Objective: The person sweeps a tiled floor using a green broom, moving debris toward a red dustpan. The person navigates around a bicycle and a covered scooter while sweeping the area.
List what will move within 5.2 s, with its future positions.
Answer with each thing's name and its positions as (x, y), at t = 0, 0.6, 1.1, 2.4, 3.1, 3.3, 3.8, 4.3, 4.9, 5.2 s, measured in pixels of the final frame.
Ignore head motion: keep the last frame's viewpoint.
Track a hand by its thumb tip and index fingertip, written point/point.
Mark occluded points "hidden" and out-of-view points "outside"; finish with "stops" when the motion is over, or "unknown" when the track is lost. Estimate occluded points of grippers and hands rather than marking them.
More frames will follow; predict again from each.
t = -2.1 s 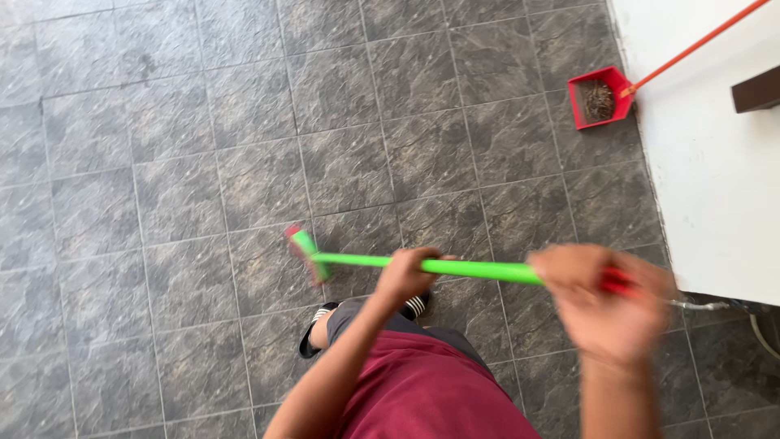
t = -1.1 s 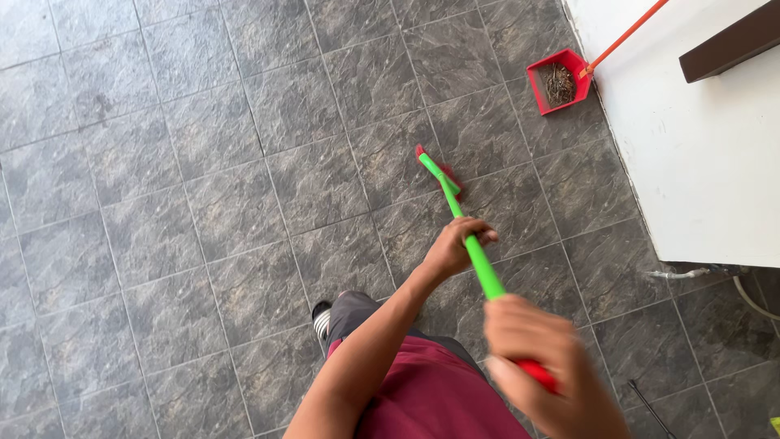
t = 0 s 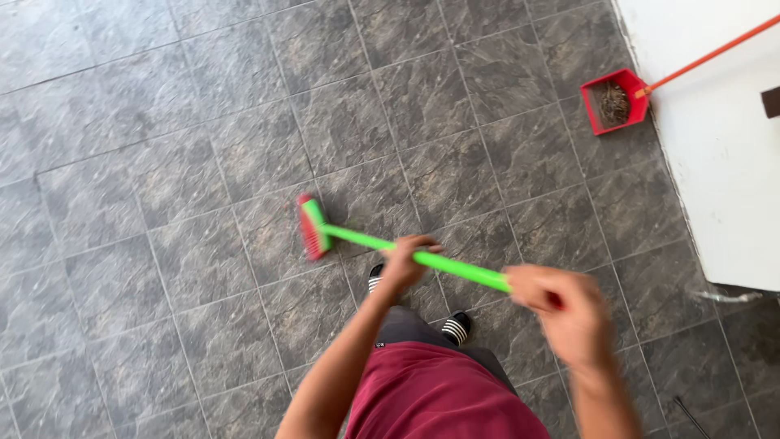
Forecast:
green broom with red bristles: (423, 257) (502, 244) (322, 222) (573, 51) (354, 62) (357, 48) outside (524, 1) (517, 79) (645, 84)
left hand: (439, 252)/(437, 247) (522, 252)/(517, 244) (338, 217)/(332, 218) (556, 92)/(551, 86) (350, 94)/(349, 90) (371, 77)/(364, 81) (526, 41)/(520, 52) (528, 57)/(527, 57) (509, 112)/(498, 118) (631, 120)/(618, 127)
right hand: (549, 271)/(557, 308) (610, 383)/(640, 391) (411, 181)/(421, 211) outside outside/(449, 27) outside/(439, 20) outside outside (678, 45)/(657, 76) outside

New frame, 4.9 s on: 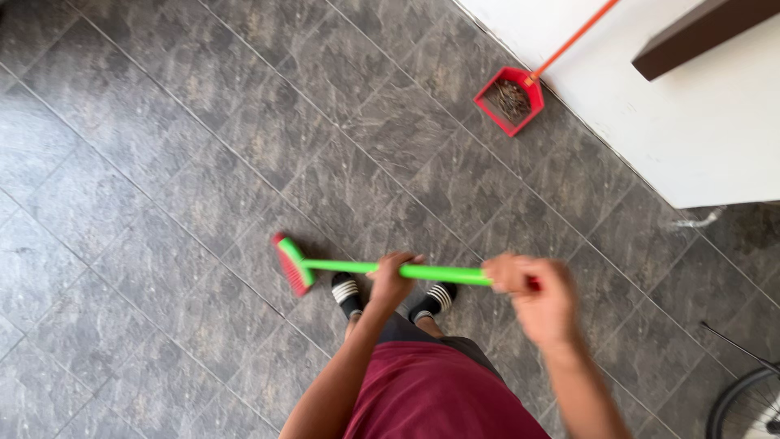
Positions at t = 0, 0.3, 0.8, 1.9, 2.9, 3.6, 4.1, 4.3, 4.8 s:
green broom with red bristles: (411, 271) (525, 248) (617, 267) (589, 191) (414, 150) (577, 102) (532, 146) (485, 166) (567, 136)
left hand: (422, 259)/(415, 263) (532, 232)/(524, 236) (610, 261)/(595, 265) (573, 187)/(580, 181) (405, 162)/(407, 162) (572, 129)/(575, 131) (513, 175)/(515, 175) (469, 189)/(468, 190) (563, 161)/(563, 164)
right hand: (533, 259)/(531, 296) (668, 316)/(672, 344) outside (632, 293)/(648, 308) (520, 146)/(510, 173) (624, 150)/(646, 179) outside/(743, 154) (679, 130)/(645, 155) (632, 193)/(634, 208)

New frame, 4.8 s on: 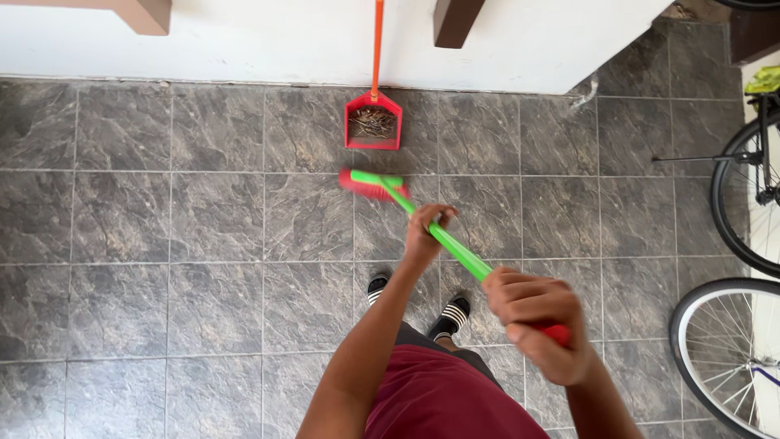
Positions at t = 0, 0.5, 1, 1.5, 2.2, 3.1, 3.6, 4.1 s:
green broom with red bristles: (438, 232) (550, 295) (538, 291) (500, 240) (514, 283) (544, 286) (555, 325) (491, 266)
left hand: (452, 211)/(455, 213) (554, 299)/(559, 295) (531, 288)/(529, 288) (493, 222)/(488, 222) (513, 275)/(508, 282) (526, 265)/(527, 263) (529, 315)/(543, 311) (471, 241)/(469, 240)
right hand: (521, 338)/(532, 341) outside (717, 396)/(722, 398) (629, 369)/(636, 378) (671, 324)/(679, 353) (760, 436)/outside (728, 429)/outside (602, 414)/(610, 415)

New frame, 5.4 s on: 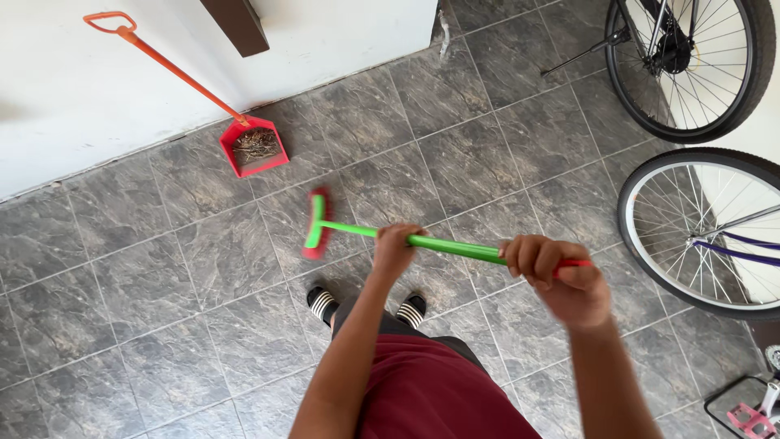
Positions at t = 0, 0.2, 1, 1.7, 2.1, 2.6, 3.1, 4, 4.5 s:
green broom with red bristles: (418, 240) (425, 238) (509, 145) (407, 73) outside outside (349, 64) (322, 211) (231, 147)
left hand: (420, 237)/(426, 235) (430, 224)/(428, 227) (517, 166)/(522, 166) (417, 105)/(415, 104) (531, 7)/(532, 5) (457, 41)/(458, 35) (360, 93)/(360, 84) (332, 207)/(334, 209) (258, 126)/(261, 125)
right hand: (563, 272)/(557, 287) (615, 253)/(602, 287) (644, 170)/(645, 184) outside outside outside outside (271, 95)/(309, 97) (235, 110)/(261, 110)

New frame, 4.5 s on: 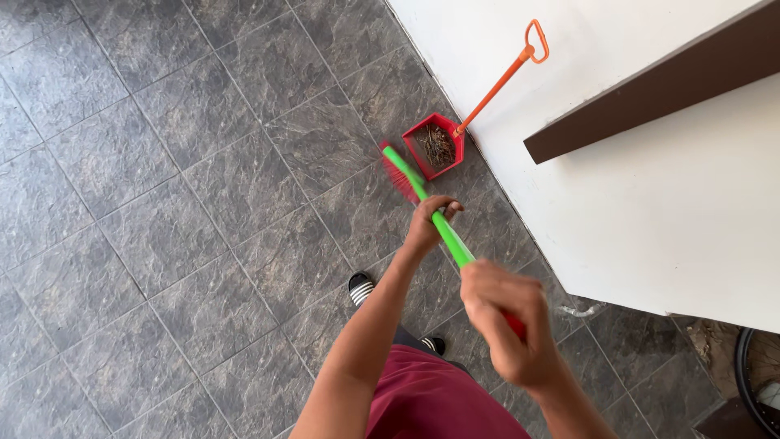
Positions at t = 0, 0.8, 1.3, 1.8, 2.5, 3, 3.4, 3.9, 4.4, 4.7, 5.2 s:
green broom with red bristles: (440, 219) (320, 332) (399, 310) (518, 280) (507, 286) (305, 257) (387, 187) (457, 187) (327, 227) (355, 226) (456, 191)
left hand: (463, 207)/(463, 207) (329, 325)/(324, 320) (400, 287)/(396, 286) (506, 244)/(506, 241) (493, 262)/(488, 259) (304, 258)/(307, 252) (409, 194)/(409, 194) (479, 192)/(474, 195) (332, 241)/(334, 236) (369, 231)/(368, 229) (472, 198)/(472, 199)
right hand: (489, 303)/(495, 327) (392, 262)/(404, 290) (506, 271)/(523, 301) (665, 360)/(687, 374) outside/(763, 324) (390, 236)/(407, 257) (490, 196)/(511, 225) (550, 309)/(579, 319) (442, 167)/(434, 200) (473, 180)/(466, 217) (508, 270)/(530, 292)

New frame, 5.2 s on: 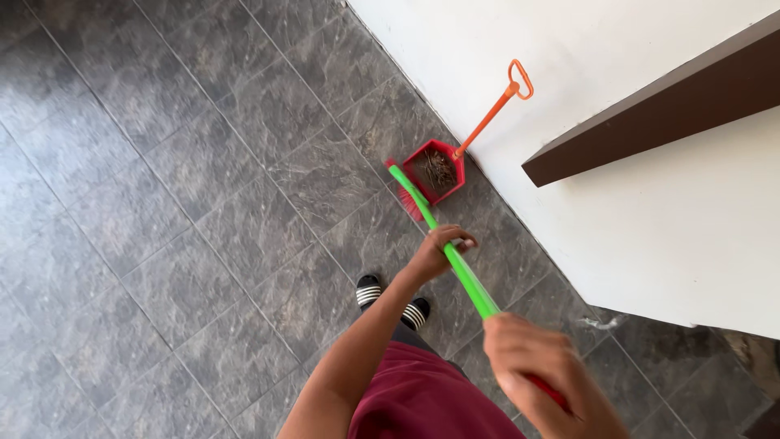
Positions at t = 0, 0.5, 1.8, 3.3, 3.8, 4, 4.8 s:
green broom with red bristles: (452, 252) (370, 242) (254, 116) (307, 82) (331, 106) (350, 124) (342, 216)
left hand: (472, 242)/(472, 241) (392, 244)/(390, 239) (301, 159)/(307, 154) (336, 123)/(341, 123) (358, 134)/(356, 131) (379, 154)/(371, 153) (378, 234)/(354, 233)
right hand: (500, 371)/(527, 383) (558, 317)/(547, 338) (269, 131)/(294, 171) (304, 108)/(320, 137) (296, 129)/(291, 157) (333, 139)/(314, 175) (412, 402)/(389, 433)

